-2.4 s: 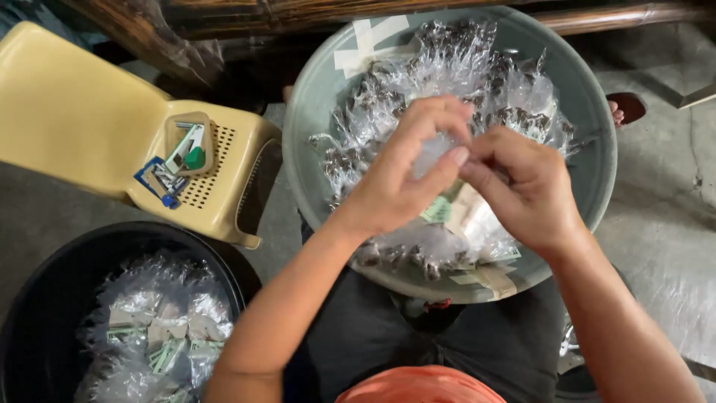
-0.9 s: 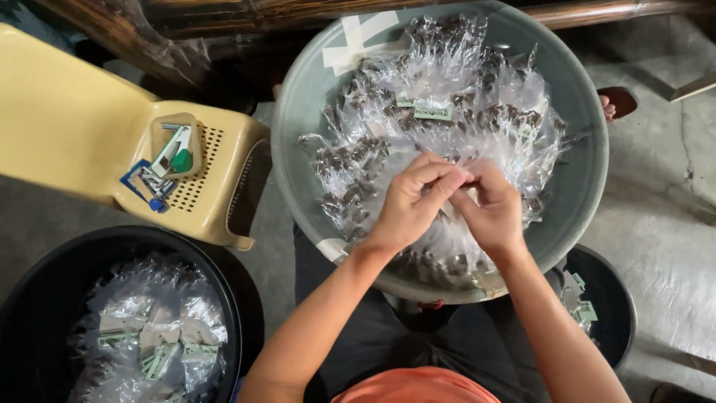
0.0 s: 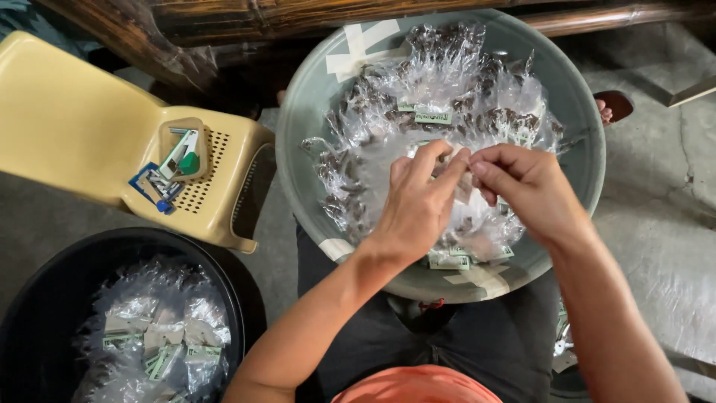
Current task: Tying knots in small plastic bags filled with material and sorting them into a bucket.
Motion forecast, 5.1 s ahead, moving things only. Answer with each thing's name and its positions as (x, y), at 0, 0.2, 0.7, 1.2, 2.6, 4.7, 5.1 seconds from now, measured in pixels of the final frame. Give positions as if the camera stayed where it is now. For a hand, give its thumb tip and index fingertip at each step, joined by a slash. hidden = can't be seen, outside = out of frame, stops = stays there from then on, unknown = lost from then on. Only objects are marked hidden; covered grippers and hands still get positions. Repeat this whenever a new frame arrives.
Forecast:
bundle of clear labelled packets: (447, 207) (447, 209) (443, 221) (430, 216) hidden (97, 343) (97, 343)
left hand: (456, 183)/(467, 153) (465, 187)/(461, 185) (455, 167)/(452, 155) (455, 180)/(462, 179) unknown
right hand: (475, 168)/(466, 172) (479, 181)/(470, 176) (471, 183)/(467, 179) (470, 163)/(467, 164) unknown

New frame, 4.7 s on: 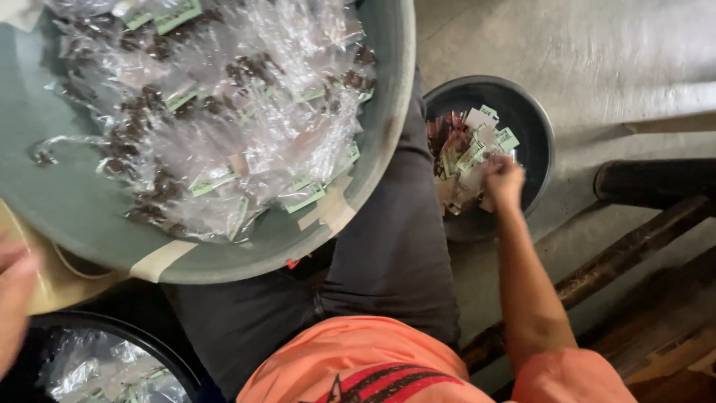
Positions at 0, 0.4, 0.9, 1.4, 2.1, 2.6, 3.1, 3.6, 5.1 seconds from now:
bundle of clear labelled packets: hidden hidden hidden hidden hidden (221, 17) (200, 203) (246, 186) (305, 172)
thin clear plastic tie strip: hidden (417, 183) (217, 224) (251, 203) (375, 179) (368, 178) (183, 167) (242, 166) (368, 97)
left hand: (32, 258)/(40, 242) (429, 229)/(393, 87) (127, 201)/(156, 229) (258, 212)/(253, 222) (319, 109)/(326, 128) (212, 37)/(220, 56) (189, 167)/(189, 138) (234, 160)/(240, 141) (326, 92)/(331, 76)
right hand: (492, 166)/(489, 161) (421, 180)/(415, 167) (254, 209)/(265, 209) (237, 168)/(253, 207) (393, 155)/(400, 156) (397, 147)/(396, 145) (195, 159)/(180, 163) (248, 151)/(246, 159) (367, 95)/(360, 89)

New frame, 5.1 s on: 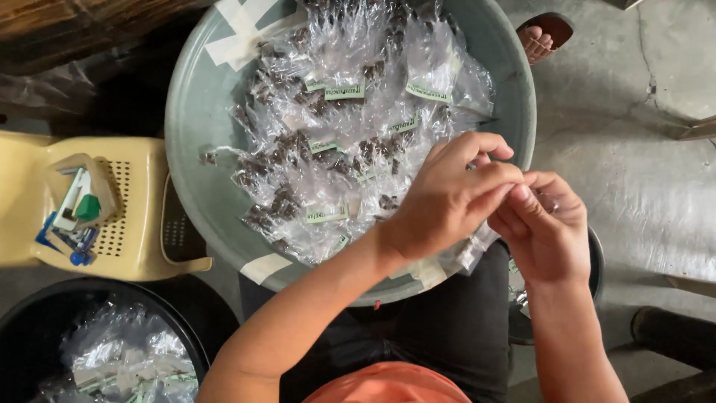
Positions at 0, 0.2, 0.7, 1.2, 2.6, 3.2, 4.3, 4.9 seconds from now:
bundle of clear labelled packets: (459, 229) (444, 217) (448, 210) (439, 225) (449, 212) (421, 239) (459, 228) (429, 221)
thin clear plastic tie strip: (520, 193) (517, 202) (506, 193) (458, 201) (533, 218) (439, 198) (523, 251) (491, 215)
clear packet with green label: (433, 65) (432, 62) (444, 117) (441, 185) hidden hidden hidden hidden
clear packet with green label: hidden hidden hidden hidden (379, 60) (434, 182) hidden hidden
clear packet with green label: hidden hidden hidden hidden hidden hidden (448, 106) (427, 130)
left hand: (512, 184)/(520, 176) (436, 111)/(441, 109) (427, 142)/(443, 130) (449, 212)/(462, 200) (386, 97)/(389, 98) (423, 192)/(445, 191) (458, 143)/(460, 134) (389, 118)/(404, 116)
right hand: (519, 191)/(517, 186) (538, 197)/(538, 195) (504, 187)/(503, 189) (457, 201)/(465, 196) (535, 229)/(530, 228) (449, 191)/(451, 199) (562, 258)/(561, 257) (481, 206)/(486, 210)

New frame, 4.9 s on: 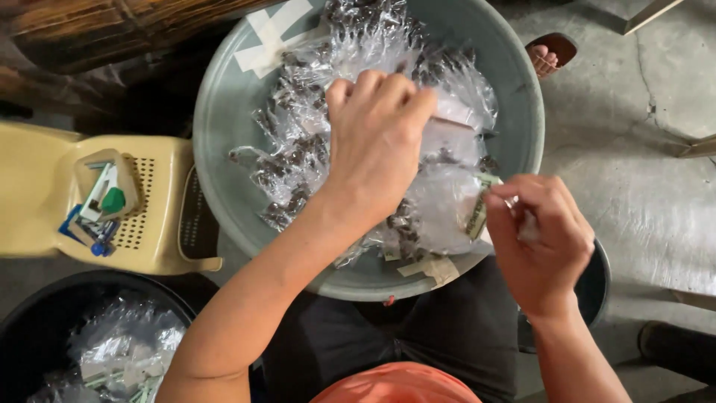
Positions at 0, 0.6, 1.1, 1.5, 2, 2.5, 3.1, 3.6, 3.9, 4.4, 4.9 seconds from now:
bundle of clear labelled packets: (447, 207) (429, 219) (428, 221) (428, 222) (423, 229) (432, 231) (425, 228) (442, 215) (450, 218) (445, 210) (413, 224)
thin clear plastic tie strip: (506, 201) (473, 215) (438, 196) (471, 217) (482, 228) (493, 224) (436, 195) (492, 209) (520, 233) (511, 219) (430, 181)
clear packet with green label: (447, 123) (409, 158) (434, 187) hidden hidden hidden hidden hidden hidden hidden hidden
clear packet with green label: hidden hidden hidden hidden hidden (347, 150) (421, 179) hidden hidden hidden hidden
clear packet with green label: hidden (463, 101) (463, 101) (463, 101) (463, 101) (463, 101) (463, 101) (463, 101) (463, 101) (438, 68) (425, 172)
left hand: (414, 112)/(426, 111) (396, 169)/(404, 180) (418, 196)/(441, 182) (402, 191)/(405, 200) (398, 199)/(402, 194) (341, 172)/(332, 161) (414, 203)/(436, 182) (471, 205)/(463, 209) (497, 133)/(503, 136) (407, 65)/(421, 66) (403, 190)/(424, 166)
right hand: (496, 193)/(502, 196) (466, 205)/(465, 210) (447, 194)/(444, 200) (454, 215)/(464, 209) (509, 225)/(511, 222) (498, 231)/(500, 227) (441, 190)/(445, 196) (486, 219)/(484, 205) (531, 225)/(532, 238) (522, 230)/(520, 232) (434, 173)/(433, 176)

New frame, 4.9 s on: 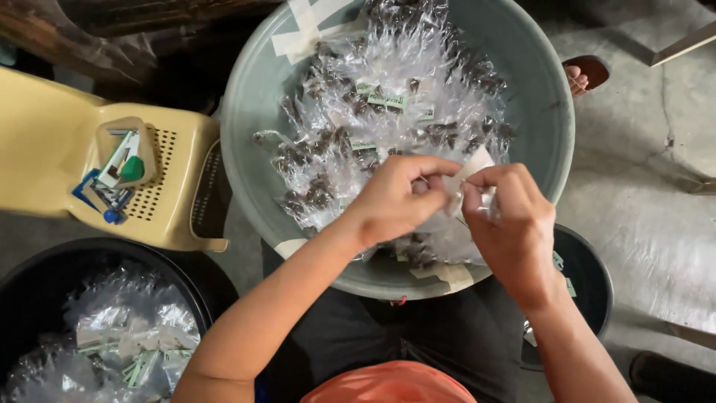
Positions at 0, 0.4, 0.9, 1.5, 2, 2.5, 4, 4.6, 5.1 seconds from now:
bundle of clear labelled packets: (447, 229) (456, 224) (454, 201) (461, 220) (429, 210) (440, 216) (442, 217) (424, 227) (421, 227)
thin clear plastic tie strip: (470, 188) (475, 181) (549, 192) (530, 226) (462, 187) (444, 183) (487, 205) (413, 185) (416, 191)
clear packet with green label: hidden hidden hidden (342, 132) (389, 151) (435, 175) hidden hidden hidden
clear packet with green label: hidden hidden hidden hidden hidden hidden (351, 145) (414, 177) (405, 201)
left hand: (442, 194)/(466, 173) (471, 194)/(475, 191) (540, 195)/(547, 185) (346, 147)/(360, 143) (376, 165)/(391, 147) (436, 187)/(448, 182) (340, 140)/(350, 150) (404, 190)/(411, 178) (406, 190)/(422, 183)
right hand: (474, 181)/(475, 184) (478, 189)/(482, 176) (551, 200)/(549, 190) (558, 229)/(555, 220) (462, 192)/(463, 190) (448, 183)/(450, 180) (475, 202)/(480, 195) (417, 183)/(421, 186) (409, 189)/(416, 174)

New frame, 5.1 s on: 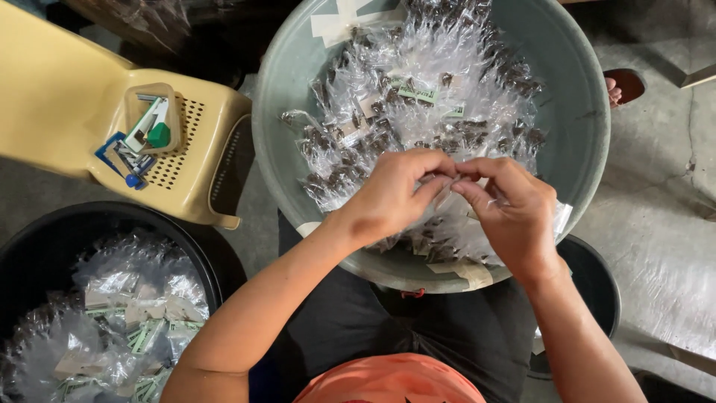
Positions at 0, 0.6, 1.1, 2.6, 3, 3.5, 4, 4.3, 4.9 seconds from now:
bundle of clear labelled packets: (459, 218) (464, 223) (473, 225) (458, 218) (458, 217) (472, 208) (485, 222) (503, 225) (500, 200)
thin clear plastic tie strip: (456, 181) (466, 185) (482, 192) (487, 201) (487, 201) (513, 194) (516, 180) (546, 199) (569, 221)
clear packet with green label: (445, 190) (456, 187) (468, 180) hidden hidden hidden hidden hidden hidden
left hand: (448, 180)/(466, 174) (454, 191)/(454, 191) (464, 189)/(462, 191) (529, 186)/(510, 178) (532, 167)/(507, 138) (464, 121)/(488, 109) (515, 184)/(532, 182) (517, 196)/(493, 218) (420, 96)/(418, 77)
right hand: (449, 179)/(460, 165) (465, 201)/(471, 186) (486, 192)/(483, 184) (482, 204)/(488, 206) (485, 197)/(491, 201) (503, 199)/(514, 196) (515, 184)/(525, 181) (573, 198)/(578, 201) (572, 231)/(578, 210)

